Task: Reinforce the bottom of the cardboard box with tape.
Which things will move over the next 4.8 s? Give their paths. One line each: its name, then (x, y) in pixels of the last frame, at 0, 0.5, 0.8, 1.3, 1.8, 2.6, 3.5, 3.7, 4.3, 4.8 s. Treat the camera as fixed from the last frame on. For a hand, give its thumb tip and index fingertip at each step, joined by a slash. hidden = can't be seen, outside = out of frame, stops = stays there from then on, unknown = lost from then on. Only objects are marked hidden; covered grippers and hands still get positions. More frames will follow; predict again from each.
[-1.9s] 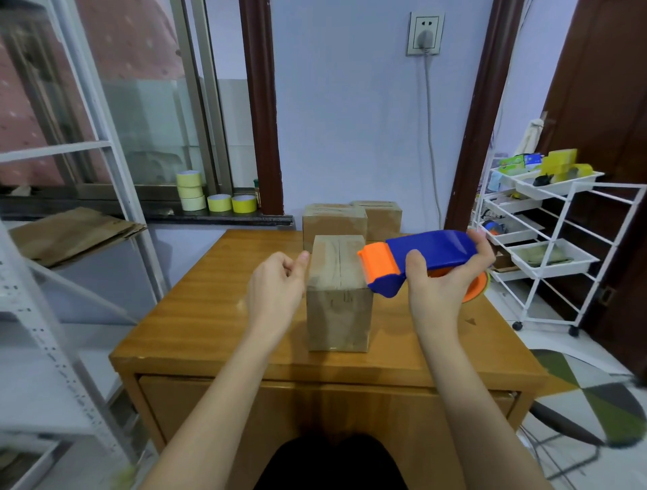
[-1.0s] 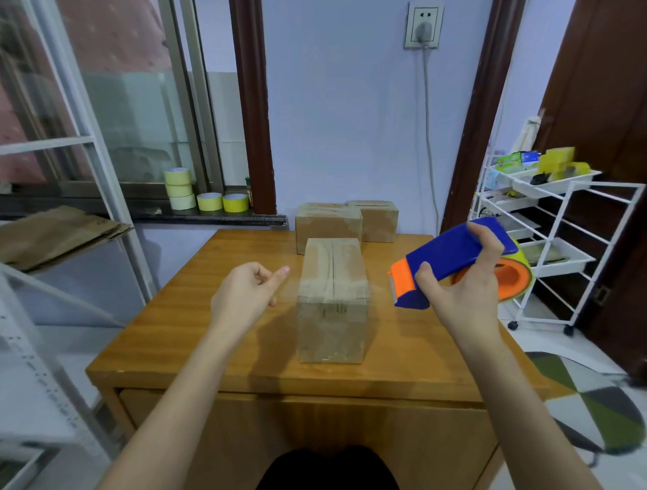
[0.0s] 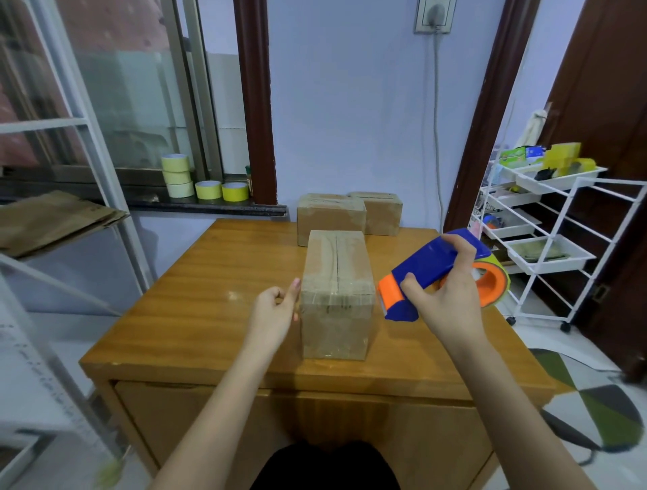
blue and orange tape dispenser: (442, 275) (437, 277) (435, 278) (435, 279) (437, 276) (432, 265) (436, 257) (424, 259) (431, 312) (433, 318)
left hand: (297, 278)/(297, 303) (297, 286)/(294, 313) (312, 305)/(295, 270) (327, 313)/(324, 272) (349, 297)/(364, 259) (338, 321)/(362, 276) (375, 281)/(380, 250) (378, 281)/(381, 250) (370, 293)/(380, 258) (374, 277)/(366, 237)
right hand: (408, 274)/(440, 238) (400, 273)/(430, 238) (399, 272)/(429, 238) (399, 273)/(429, 242) (396, 270)/(425, 240) (388, 260)/(410, 231) (410, 270)/(425, 218) (402, 279)/(423, 230) (426, 338)/(439, 292) (445, 308)/(442, 286)

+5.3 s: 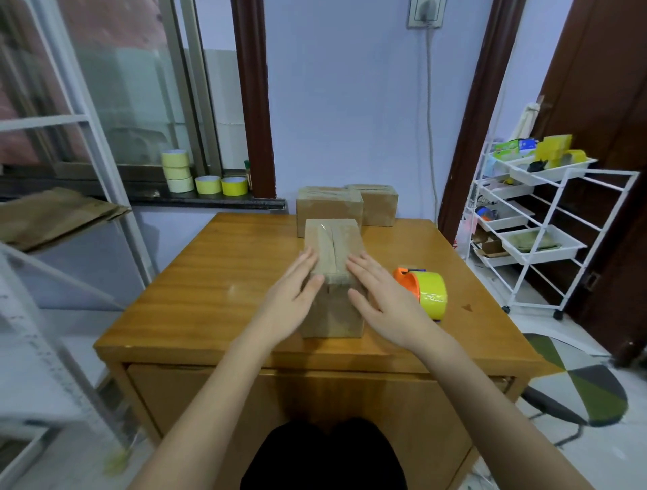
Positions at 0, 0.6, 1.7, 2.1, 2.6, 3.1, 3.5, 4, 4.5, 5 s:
cardboard box: (333, 278) (333, 278) (333, 278) (333, 278) (334, 277) (334, 279) (325, 282) (305, 288) (311, 292) (308, 272)
left hand: (321, 270)/(318, 247) (307, 285)/(313, 260) (308, 279)/(312, 269) (321, 274)/(310, 270) (334, 279)/(308, 262) (311, 276)/(310, 269) (317, 286)/(318, 267) (363, 291)/(342, 288) (289, 259)/(282, 237) (255, 240)/(249, 233)
right hand: (348, 288)/(344, 258) (367, 287)/(356, 268) (363, 283)/(356, 271) (347, 274)/(360, 274) (348, 280)/(356, 271) (370, 274)/(358, 270) (363, 278)/(353, 265) (367, 270)/(368, 249) (371, 268)/(370, 252) (366, 245)/(366, 236)

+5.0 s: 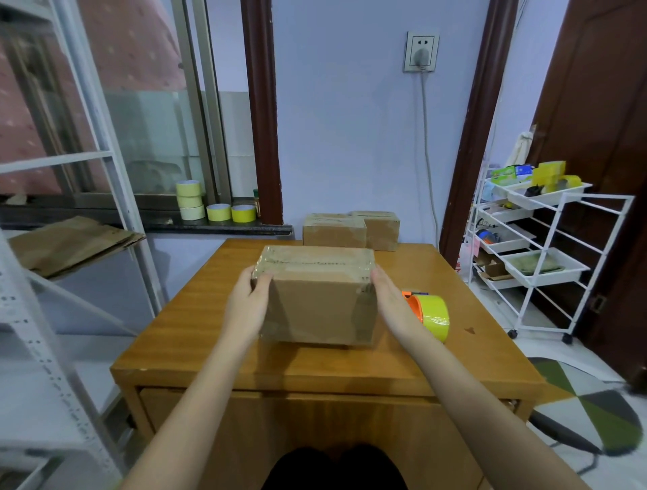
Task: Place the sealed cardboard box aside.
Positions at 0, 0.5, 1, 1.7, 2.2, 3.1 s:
cardboard box: (316, 295) (390, 235) (415, 253) (403, 242) (400, 240) (400, 236)
left hand: (268, 266)/(261, 259) (374, 231)/(342, 202) (405, 249)/(378, 224) (399, 243)/(389, 217) (386, 242)/(386, 216) (389, 236)/(386, 203)
right hand: (371, 270)/(370, 261) (414, 223)/(436, 203) (430, 249)/(451, 231) (421, 266)/(433, 236) (417, 266)/(431, 235) (415, 242)/(426, 213)

